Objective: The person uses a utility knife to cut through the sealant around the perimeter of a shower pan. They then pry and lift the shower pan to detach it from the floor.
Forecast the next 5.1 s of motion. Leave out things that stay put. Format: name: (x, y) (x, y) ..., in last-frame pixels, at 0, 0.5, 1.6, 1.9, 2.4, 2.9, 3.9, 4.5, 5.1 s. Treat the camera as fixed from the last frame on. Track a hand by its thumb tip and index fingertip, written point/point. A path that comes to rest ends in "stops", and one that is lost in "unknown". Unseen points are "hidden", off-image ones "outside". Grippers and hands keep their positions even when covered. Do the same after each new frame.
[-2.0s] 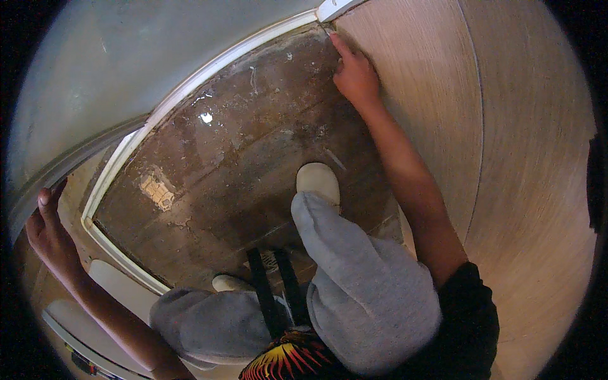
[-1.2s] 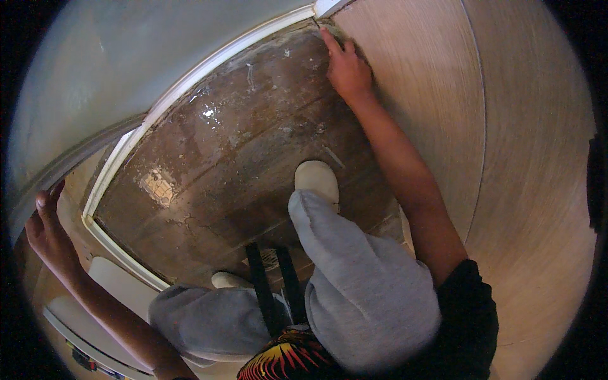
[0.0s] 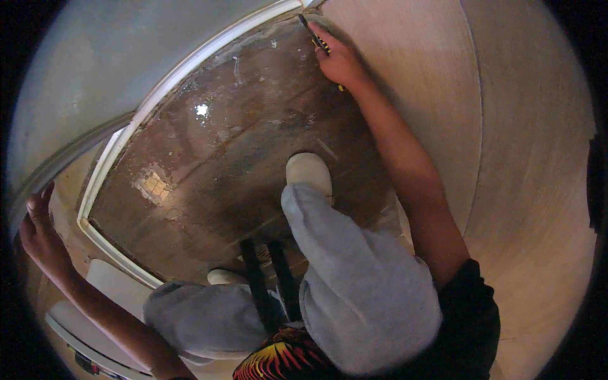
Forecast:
yellow and black utility knife: (321, 46) hidden (318, 43) (322, 46) (319, 53) (320, 52) (322, 51) (340, 82) (338, 79)
left hand: (32, 195)/(41, 185) (34, 199)/(44, 190) (39, 204)/(44, 194) (110, 197)/(108, 190) (151, 176)/(135, 188) (224, 89)/(209, 92) (285, 35)/(281, 27) (283, 28)/(297, 12) (288, 21)/(284, 20)
right hand: (318, 49)/(311, 23) (321, 48)/(311, 19) (311, 47)/(309, 23) (307, 46)/(309, 23) (315, 54)/(318, 33) (322, 55)/(315, 24) (320, 61)/(325, 38) (332, 90)/(336, 67) (333, 89)/(337, 66)

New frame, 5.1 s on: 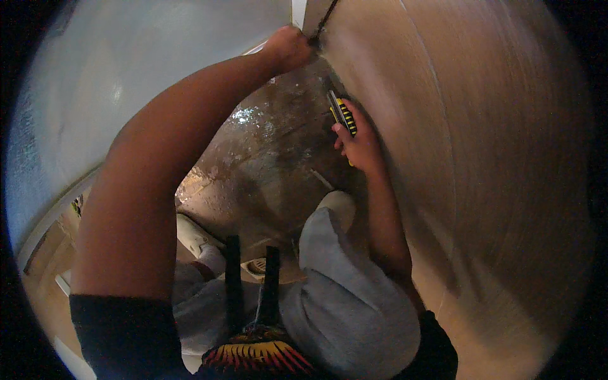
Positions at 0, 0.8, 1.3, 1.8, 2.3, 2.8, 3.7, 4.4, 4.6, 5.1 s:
yellow and black utility knife: (343, 117) (343, 119) (345, 117) (343, 121) (343, 121) (341, 123) (350, 123) (290, 119) stops
left hand: (298, 54)/(295, 53) (298, 58)/(294, 57) (297, 61)/(293, 61) (297, 60)/(293, 60) (299, 57)/(295, 56) (280, 63)/(276, 61) (289, 98)/(286, 97) (173, 312)/(162, 287) (146, 292)/(144, 269) (160, 314)/(155, 289)
right hand: (336, 127)/(343, 102) (337, 128)/(342, 102) (338, 129)/(344, 103) (337, 130)/(341, 104) (337, 128)/(342, 101) (338, 128)/(342, 102) (339, 126)/(346, 99) (287, 65)/(310, 47) (296, 55)/(317, 45) (307, 51)/(316, 49)

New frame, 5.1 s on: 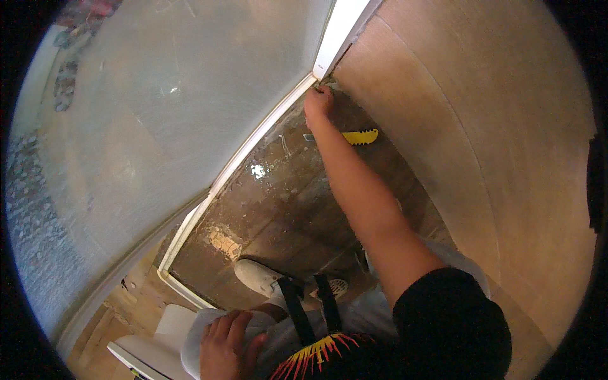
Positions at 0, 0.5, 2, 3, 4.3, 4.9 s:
yellow and black utility knife: (354, 138) (354, 138) (354, 138) (354, 138) (337, 134) (316, 131)
long off-white sealant strip: hidden hidden hidden (247, 156) (225, 221) (276, 238)
left hand: (257, 339)/(247, 316) (254, 340)/(244, 315) (257, 349)/(246, 326) (202, 344)/(195, 327) (226, 237)/(228, 245) (269, 250)/(260, 244)
right hand: (306, 91)/(311, 87) (304, 87)/(309, 91) (296, 101)/(305, 103) (238, 184)/(244, 179) (348, 145)/(348, 123) (324, 138)/(319, 128)

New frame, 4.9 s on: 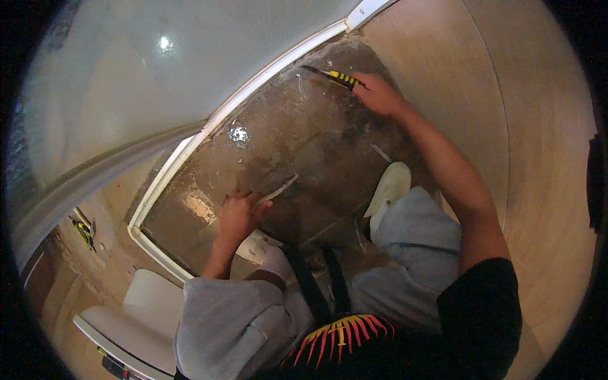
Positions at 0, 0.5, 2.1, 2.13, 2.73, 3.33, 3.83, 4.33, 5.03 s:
yellow and black utility knife: (344, 80) (337, 76) (358, 87) (357, 85) (317, 84) (330, 81) (326, 85) (324, 82) (323, 81)
left hand: (268, 205)/(257, 197) (261, 200)/(253, 191) (300, 218)/(294, 198) (309, 250)/(298, 228) (288, 305)/(255, 271) (264, 296)/(222, 265) (259, 287)/(216, 257) (272, 277)/(233, 248) (269, 281)/(222, 252)
right hand: (351, 89)/(346, 79) (332, 80)/(335, 72) (347, 94)/(347, 71) (351, 92)/(353, 70) (312, 94)/(310, 70) (320, 87)/(321, 63) (317, 94)/(314, 70) (317, 91)/(309, 70) (321, 87)/(307, 66)

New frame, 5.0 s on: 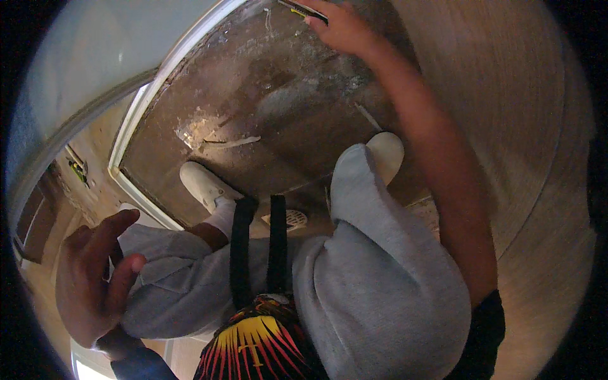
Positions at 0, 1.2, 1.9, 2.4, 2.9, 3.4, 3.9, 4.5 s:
yellow and black utility knife: (310, 12) (321, 9) (303, 22) (311, 36) (275, 36) (286, 46) (255, 45) (270, 41)
left hand: (142, 256)/(119, 214) (129, 254)/(112, 211) (128, 263)/(113, 224) (174, 289)/(179, 262) (208, 333)/(215, 302) (216, 337)/(221, 308) (219, 331)/(223, 298) (186, 288)/(182, 262)
right hand: (309, 19)/outside (309, 20)/outside (296, 30)/(296, 1) (301, 49)/(310, 14) (265, 47)/(286, 17) (277, 50)/(295, 23) (250, 56)/(270, 22) (260, 51)/(277, 19)

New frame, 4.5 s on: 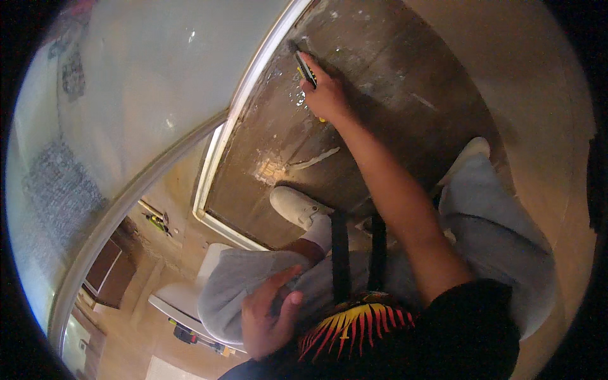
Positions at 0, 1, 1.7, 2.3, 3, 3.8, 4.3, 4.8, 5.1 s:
yellow and black utility knife: (307, 73) (327, 57) (309, 71) (294, 90) (298, 98) (450, 70) (438, 78) stops
left hand: (300, 293)/(292, 273) (302, 295)/(292, 271) (304, 298)/(295, 278) (300, 304)/(292, 281) (276, 301)/(264, 270) (275, 49)/(283, 28) (283, 45)/(284, 39) (281, 49)/(279, 47) (289, 39)/(293, 22)
right hand: (302, 84)/(304, 53) (319, 61)/(321, 37) (303, 79)/(302, 54) (297, 94)/(297, 65) (295, 106)/(289, 81) (463, 91)/(443, 46) (448, 95)/(429, 59) stops

